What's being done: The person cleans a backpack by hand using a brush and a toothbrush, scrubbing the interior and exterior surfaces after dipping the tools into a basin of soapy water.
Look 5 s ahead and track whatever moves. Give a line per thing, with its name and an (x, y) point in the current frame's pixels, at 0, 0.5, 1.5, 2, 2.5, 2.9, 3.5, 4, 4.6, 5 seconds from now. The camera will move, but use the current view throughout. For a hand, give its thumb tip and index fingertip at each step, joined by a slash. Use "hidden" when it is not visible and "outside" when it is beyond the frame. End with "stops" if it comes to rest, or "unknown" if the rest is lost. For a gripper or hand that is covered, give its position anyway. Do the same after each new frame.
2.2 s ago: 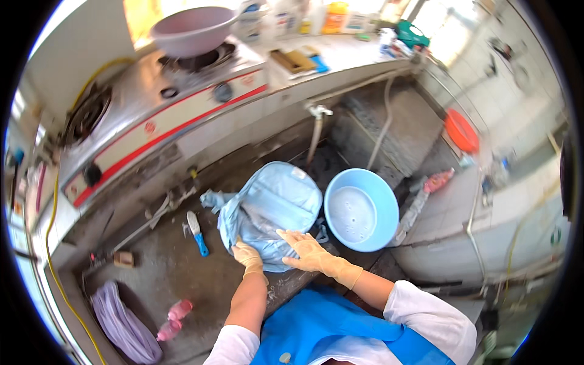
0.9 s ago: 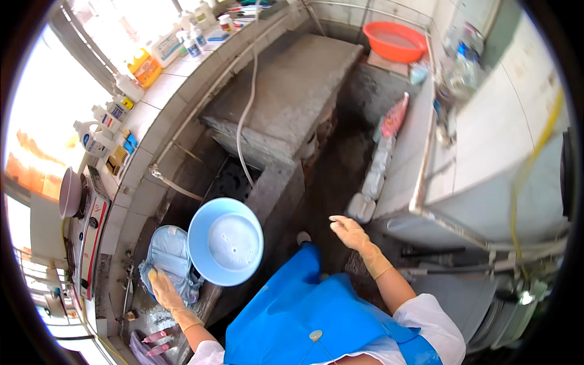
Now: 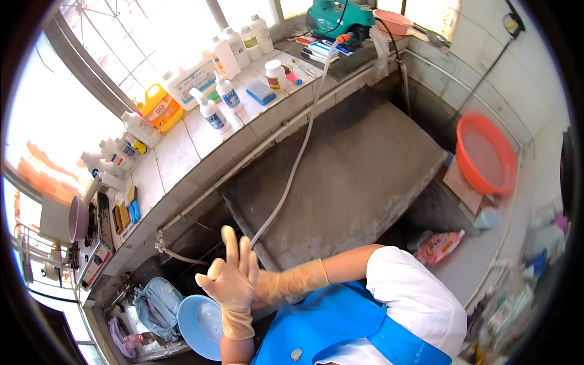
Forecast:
toothbrush with teal and tan handle: (304, 68) (304, 68) (318, 218) (228, 301) (227, 310) (202, 321) (179, 322) (177, 317) (177, 317) (173, 310)
left hand: (203, 278)/(217, 251) (271, 239)/(263, 219) outside outside outside (161, 315)/(148, 307) (165, 318)/(159, 310) (165, 319)/(163, 317) (161, 319)/(161, 312) (161, 320)/(160, 312)
right hand: (245, 304)/(235, 299) (281, 86)/(276, 78) (321, 230)/(318, 221) (233, 305)/(235, 303) (235, 312)/(234, 308) (203, 329)/(205, 322) (182, 328)/(183, 327) (180, 323)/(174, 314) (180, 318)/(173, 313) (178, 316)/(172, 310)

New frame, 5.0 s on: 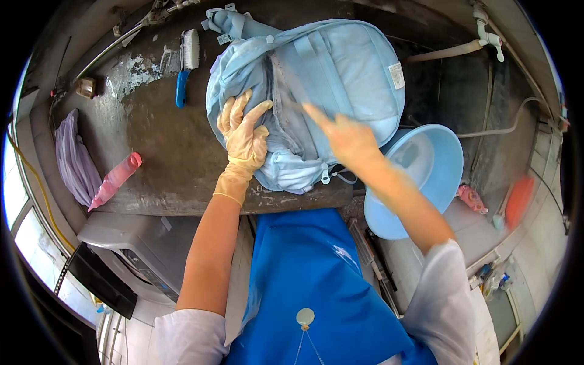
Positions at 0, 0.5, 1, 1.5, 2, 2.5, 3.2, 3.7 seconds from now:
light blue backpack: (303, 100) (299, 103) (300, 103) (303, 103) (306, 102) (308, 98) stops
toothbrush with teal and tan handle: (301, 108) (315, 124) (315, 126) (307, 109) (302, 92) (283, 82) (292, 87) (278, 65)
right hand: (337, 137)/(311, 113) (345, 136)/(320, 112) (344, 141)/(320, 114) (336, 132)/(316, 102) (331, 132)/(316, 99) (305, 121)/(297, 87) (303, 120)/(304, 86) (301, 114)/(293, 80)

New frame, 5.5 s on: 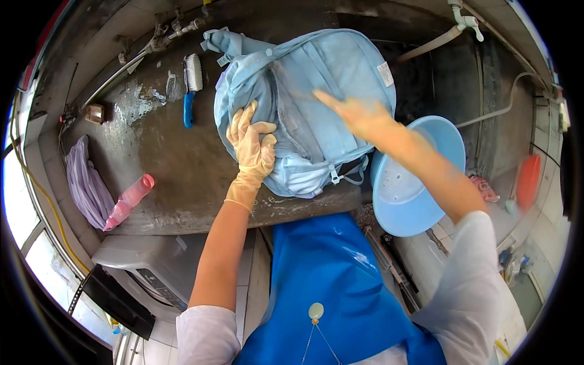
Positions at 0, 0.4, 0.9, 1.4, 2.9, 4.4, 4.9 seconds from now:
light blue backpack: (304, 109) (303, 109) (304, 109) (303, 110) (301, 127) (306, 115) (304, 112)
toothbrush with teal and tan handle: (310, 97) (315, 144) (323, 130) (340, 152) (402, 182) (301, 177) (302, 181)
left hand: (274, 136)/(271, 129) (275, 135)/(271, 127) (273, 135)/(267, 128) (271, 132)/(266, 124) (307, 195)/(312, 186) (309, 169)/(303, 171) (306, 167)/(298, 170)
right hand: (352, 129)/(321, 106) (354, 148)/(321, 145) (346, 128)/(336, 129) (362, 156)/(347, 148) (405, 202)/(405, 185) (286, 209)/(307, 187) (286, 210)/(309, 188)

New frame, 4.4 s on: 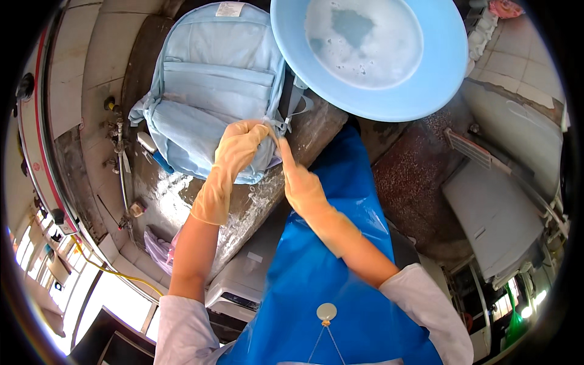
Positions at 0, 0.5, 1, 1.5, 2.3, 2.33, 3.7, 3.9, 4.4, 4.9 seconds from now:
toothbrush with teal and tan handle: (275, 138) (275, 141) (272, 136) (273, 129) (269, 129) (272, 145) (273, 125) (274, 162) (375, 34) (271, 114)
left hand: (265, 127)/(270, 132) (265, 127)/(267, 134) (268, 131)/(271, 129) (265, 132)/(267, 131) (264, 131)/(268, 130) (264, 131)/(268, 130) (259, 129)/(264, 132) (252, 127)/(256, 127) (259, 139)/(255, 130) (253, 149)/(237, 134)
right hand: (287, 176)/(286, 142) (287, 177)/(286, 142) (286, 181)/(281, 145) (285, 169)/(282, 133) (282, 177)/(280, 139) (282, 179)/(281, 142) (289, 164)/(285, 127) (292, 198)/(287, 160) (387, 57)/(378, 35) (292, 149)/(278, 116)

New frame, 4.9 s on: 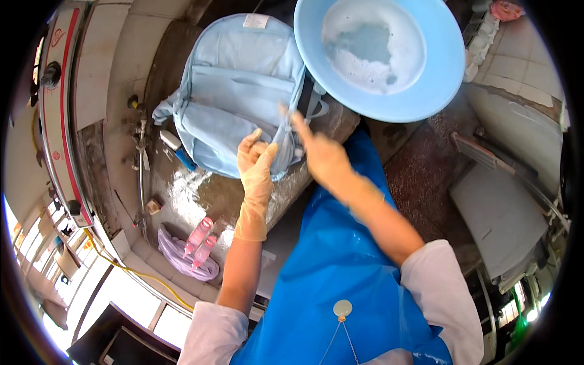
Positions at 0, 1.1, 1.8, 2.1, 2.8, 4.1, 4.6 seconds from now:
toothbrush with teal and tan handle: (291, 116) (268, 115) (248, 115) (248, 106) (244, 96) (296, 183) (286, 181)
left hand: (275, 147)/(259, 133) (223, 139)/(213, 150) (232, 169)/(203, 153) (270, 151)/(235, 163) (247, 162)/(236, 155) (250, 168)/(255, 148) (245, 163)/(257, 149)
right hand: (310, 148)/(298, 117) (278, 132)/(277, 123) (259, 140)/(271, 125) (259, 133)/(269, 120) (255, 113)/(265, 104) (302, 185)/(282, 173) (291, 178)/(268, 162)

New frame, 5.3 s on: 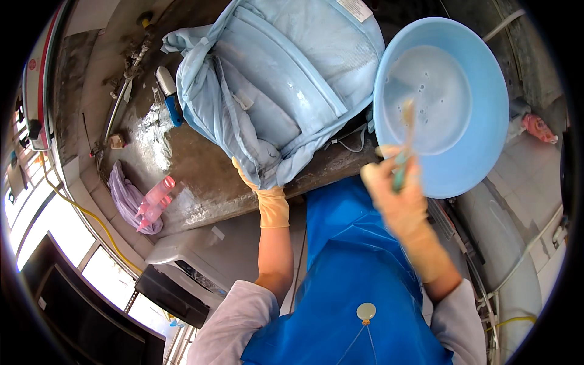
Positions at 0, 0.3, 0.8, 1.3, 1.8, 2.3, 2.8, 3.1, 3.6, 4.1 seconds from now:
light blue backpack: (276, 84) (278, 86) (278, 91) (274, 79) (272, 81) (274, 94) (273, 92) (271, 100) (267, 101) (267, 94)
toothbrush with teal and tan handle: (404, 151) (425, 102) (433, 106) (274, 83) (279, 69) (274, 80) (258, 85) (272, 124) (239, 158) (238, 141)
left hand: (265, 147)/(243, 141) (262, 145)/(241, 137) (247, 154)/(240, 141) (304, 147)/(284, 139) (228, 183)/(240, 146) (276, 157)/(248, 147) (275, 151)/(244, 140) (290, 146)/(273, 137) (279, 158)/(270, 146) (274, 158)/(264, 143)
right hand: (367, 172)/(380, 154) (437, 121)/(434, 107) (441, 132)/(442, 113) (294, 113)/(301, 105) (272, 119)/(286, 106) (276, 121)/(286, 114) (273, 110)/(287, 102) (307, 165)/(288, 126) (256, 196)/(246, 167) (242, 170)/(246, 157)

